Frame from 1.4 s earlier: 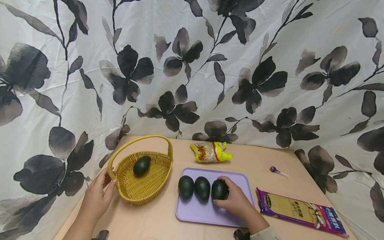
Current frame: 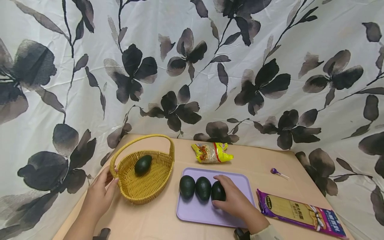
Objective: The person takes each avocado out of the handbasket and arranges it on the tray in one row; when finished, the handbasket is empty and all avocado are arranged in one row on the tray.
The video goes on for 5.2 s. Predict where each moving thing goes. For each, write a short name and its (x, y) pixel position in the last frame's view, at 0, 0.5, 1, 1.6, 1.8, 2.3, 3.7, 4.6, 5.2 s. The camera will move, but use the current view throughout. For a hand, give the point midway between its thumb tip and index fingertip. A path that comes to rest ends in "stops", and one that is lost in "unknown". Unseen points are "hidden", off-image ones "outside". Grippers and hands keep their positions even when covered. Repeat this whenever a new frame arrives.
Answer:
dark green avocado: (143, 165) (143, 165) (143, 165) (143, 165) (143, 165) (142, 166) (141, 171) (143, 172) (148, 189)
right hand: (212, 191) (201, 178) (184, 171) (162, 167) (154, 167) (140, 165) (135, 172) (138, 176) (137, 186)

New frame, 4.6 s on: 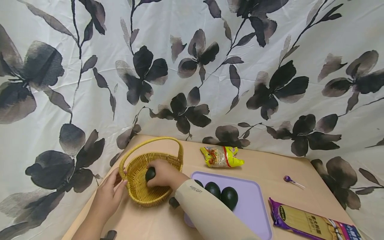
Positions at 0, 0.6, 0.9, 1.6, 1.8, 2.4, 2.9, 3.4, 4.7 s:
dark green avocado: (152, 175) (156, 192) (156, 192) (164, 176) (169, 174) (183, 173) (201, 174) (224, 178) (253, 201)
right hand: (146, 178) (145, 188) (150, 195) (156, 178) (161, 176) (177, 174) (197, 174) (219, 178) (247, 200)

